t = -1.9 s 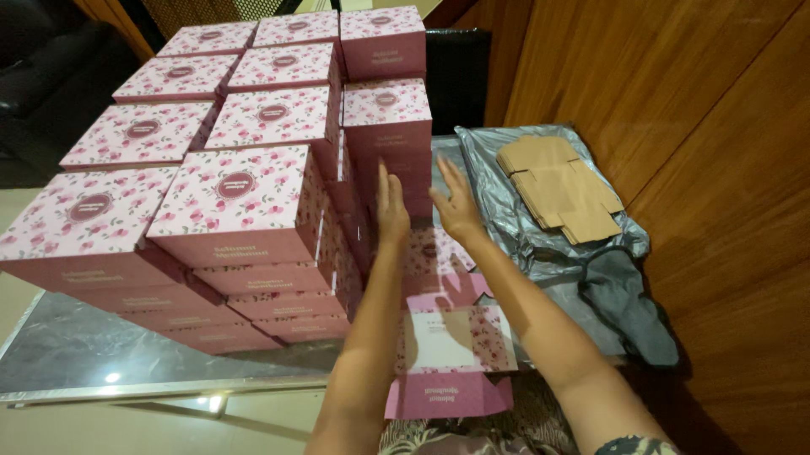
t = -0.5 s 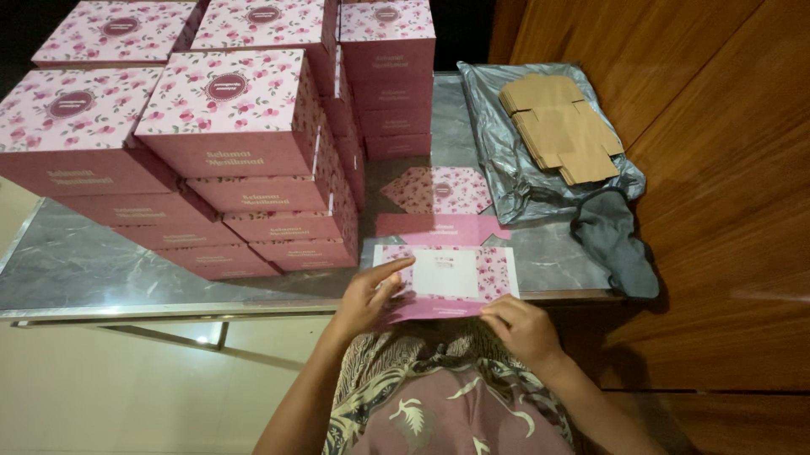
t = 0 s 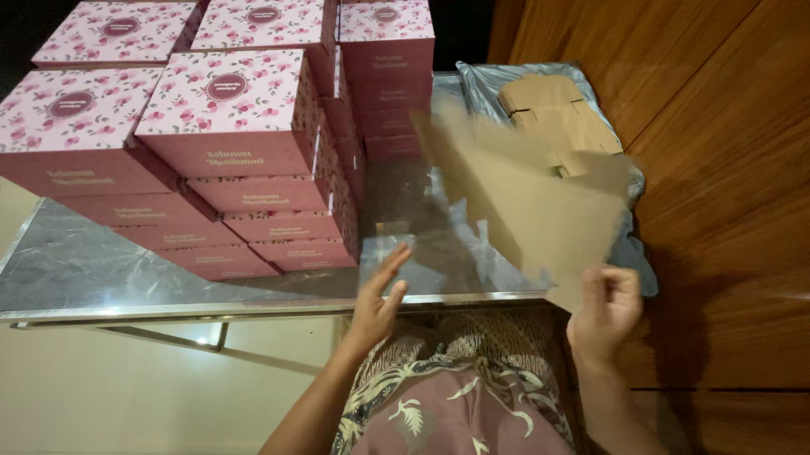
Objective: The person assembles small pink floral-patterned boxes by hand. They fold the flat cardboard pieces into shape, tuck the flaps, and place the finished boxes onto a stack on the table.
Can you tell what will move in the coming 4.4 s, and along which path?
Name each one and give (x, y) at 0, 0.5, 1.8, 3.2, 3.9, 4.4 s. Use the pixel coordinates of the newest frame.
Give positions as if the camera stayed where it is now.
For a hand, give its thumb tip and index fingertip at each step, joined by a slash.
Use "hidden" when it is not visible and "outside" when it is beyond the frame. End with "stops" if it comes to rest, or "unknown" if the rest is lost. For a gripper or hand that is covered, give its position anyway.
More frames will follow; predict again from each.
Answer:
pink floral cardboard box: (532, 202) (494, 235) (445, 226) (472, 261) (476, 242) (474, 241)
left hand: (406, 282)/(409, 249) (458, 319)/(477, 276) (420, 287)/(419, 265) (400, 282)/(378, 246) (474, 322)/(481, 275) (463, 314)/(463, 262)
right hand: (590, 269)/(595, 278) (523, 304)/(519, 299) (439, 333)/(434, 291) (545, 293)/(539, 279) (555, 242)/(538, 236) (522, 259)/(534, 230)

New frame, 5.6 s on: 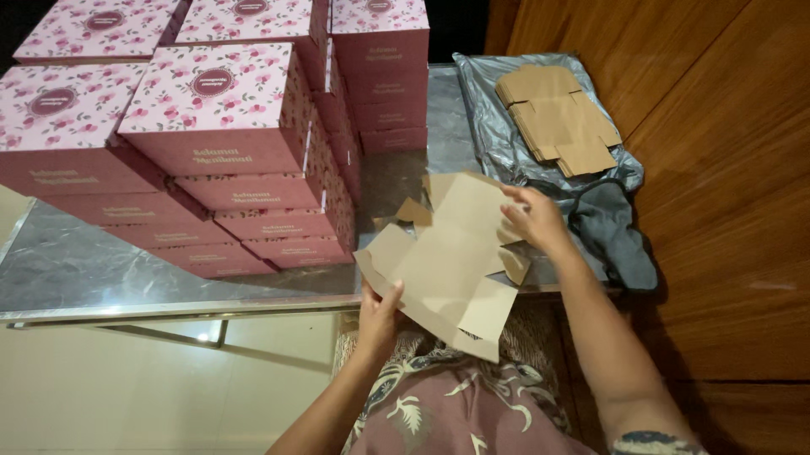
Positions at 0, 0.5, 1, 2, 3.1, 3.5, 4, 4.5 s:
pink floral cardboard box: (449, 259) (452, 259) (448, 271) (452, 249) (436, 243) (435, 235) (435, 227) (448, 234)
left hand: (396, 286)/(382, 265) (399, 299)/(403, 287) (414, 308)/(383, 263) (403, 308)/(383, 269) (413, 318)/(357, 279) (451, 329)/(424, 274) (467, 334)/(445, 268) (420, 276)/(422, 244)
right hand: (502, 210)/(505, 194) (498, 189)/(498, 171) (453, 275)/(444, 249) (521, 171)/(555, 139) (549, 268)/(545, 250) (497, 277)/(505, 239) (451, 303)/(455, 263) (532, 277)/(558, 253)

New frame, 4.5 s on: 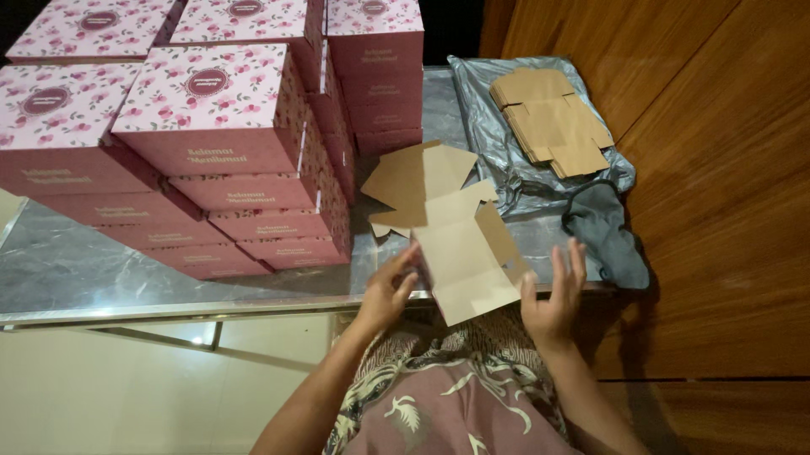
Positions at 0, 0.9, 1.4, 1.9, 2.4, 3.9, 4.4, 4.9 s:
pink floral cardboard box: (443, 234) (461, 225) (458, 220) (457, 221) (458, 220) (441, 219) (443, 214) (448, 227)
left hand: (416, 276)/(417, 244) (449, 238)/(440, 240) (455, 237)/(444, 237) (455, 242)/(450, 243) (452, 243)/(449, 249) (463, 221)/(469, 242) (470, 224)/(478, 245) (481, 226)/(485, 251)
right hand: (527, 276)/(552, 252) (487, 285)/(491, 282) (494, 273)/(497, 265) (491, 271)/(493, 265) (483, 275)/(483, 266) (504, 266)/(499, 250) (498, 267)/(494, 245) (494, 265)/(500, 236)

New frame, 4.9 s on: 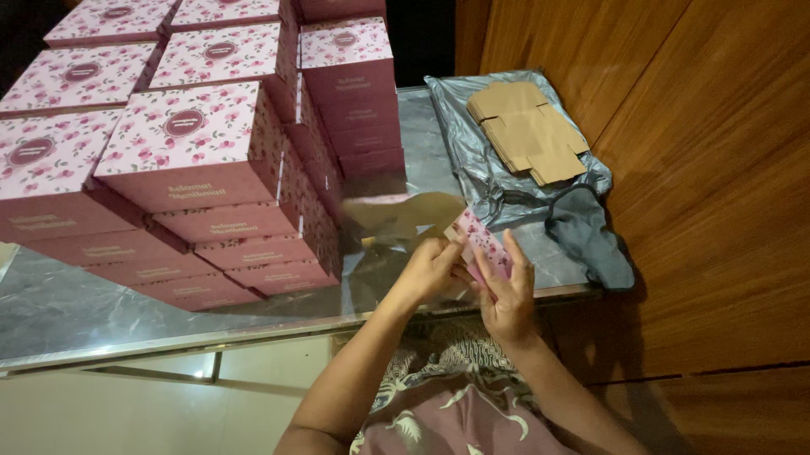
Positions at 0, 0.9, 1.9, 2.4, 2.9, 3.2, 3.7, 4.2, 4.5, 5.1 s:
pink floral cardboard box: (430, 243) (422, 239) (460, 230) (457, 225) (447, 229) (447, 223) (450, 236) (459, 238) (438, 228) (437, 221)
left hand: (463, 240)/(470, 264) (467, 259)/(457, 256) (453, 260)/(447, 246) (460, 275)/(454, 256) (455, 278)/(448, 263) (457, 275)/(444, 260) (408, 222)/(429, 211) (432, 236)/(457, 243) (430, 241)/(450, 249) (437, 246)/(448, 238)
right hand: (477, 277)/(479, 248) (494, 272)/(494, 262) (484, 248)/(492, 237) (479, 259)/(485, 248) (465, 269)/(474, 265) (459, 270)/(460, 257) (464, 283)/(474, 257) (505, 268)/(464, 262) (524, 250)/(480, 241) (477, 234)/(478, 232)

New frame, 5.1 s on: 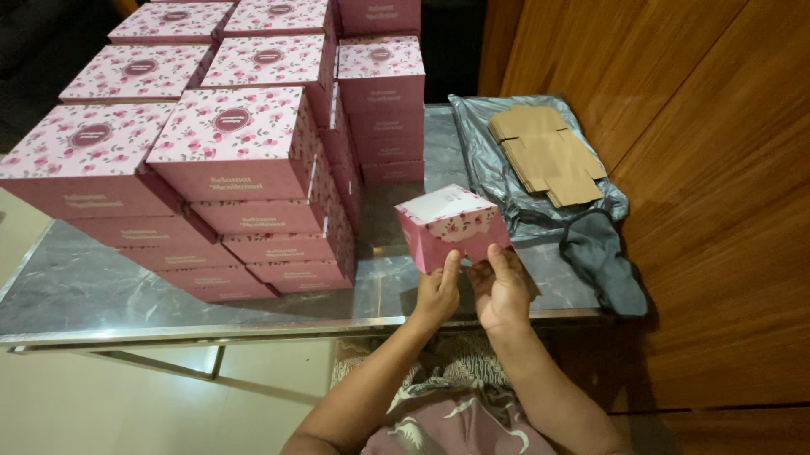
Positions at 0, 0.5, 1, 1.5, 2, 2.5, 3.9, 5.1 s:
pink floral cardboard box: (456, 231) (448, 232) (490, 220) (447, 280) (447, 277) (452, 280) (454, 277) (458, 268)
left hand: (455, 256)/(465, 249) (454, 259)/(474, 254) (455, 312)/(457, 318) (426, 301)/(401, 242) (413, 277)/(384, 255) (416, 276)/(404, 260) (415, 275)/(414, 261) (432, 312)/(402, 244)
right hand: (495, 247)/(495, 245) (488, 249)/(478, 239) (493, 273)/(492, 246) (493, 294)/(497, 248) (540, 281)/(538, 260) (478, 298)/(499, 259) (479, 291)/(494, 261) (498, 281)/(509, 252)

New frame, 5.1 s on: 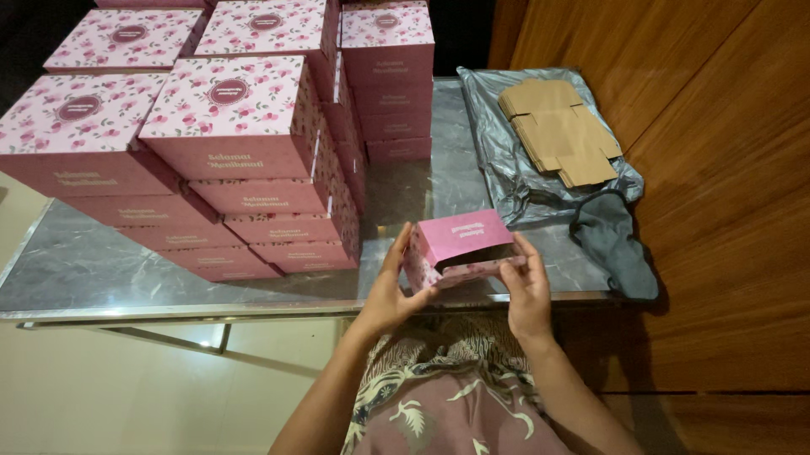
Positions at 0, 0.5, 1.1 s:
left hand: (436, 295)/(405, 225) (418, 265)/(398, 222) (418, 268)/(403, 229)
right hand: (504, 264)/(516, 234) (483, 264)/(491, 233) (480, 262)/(489, 227)

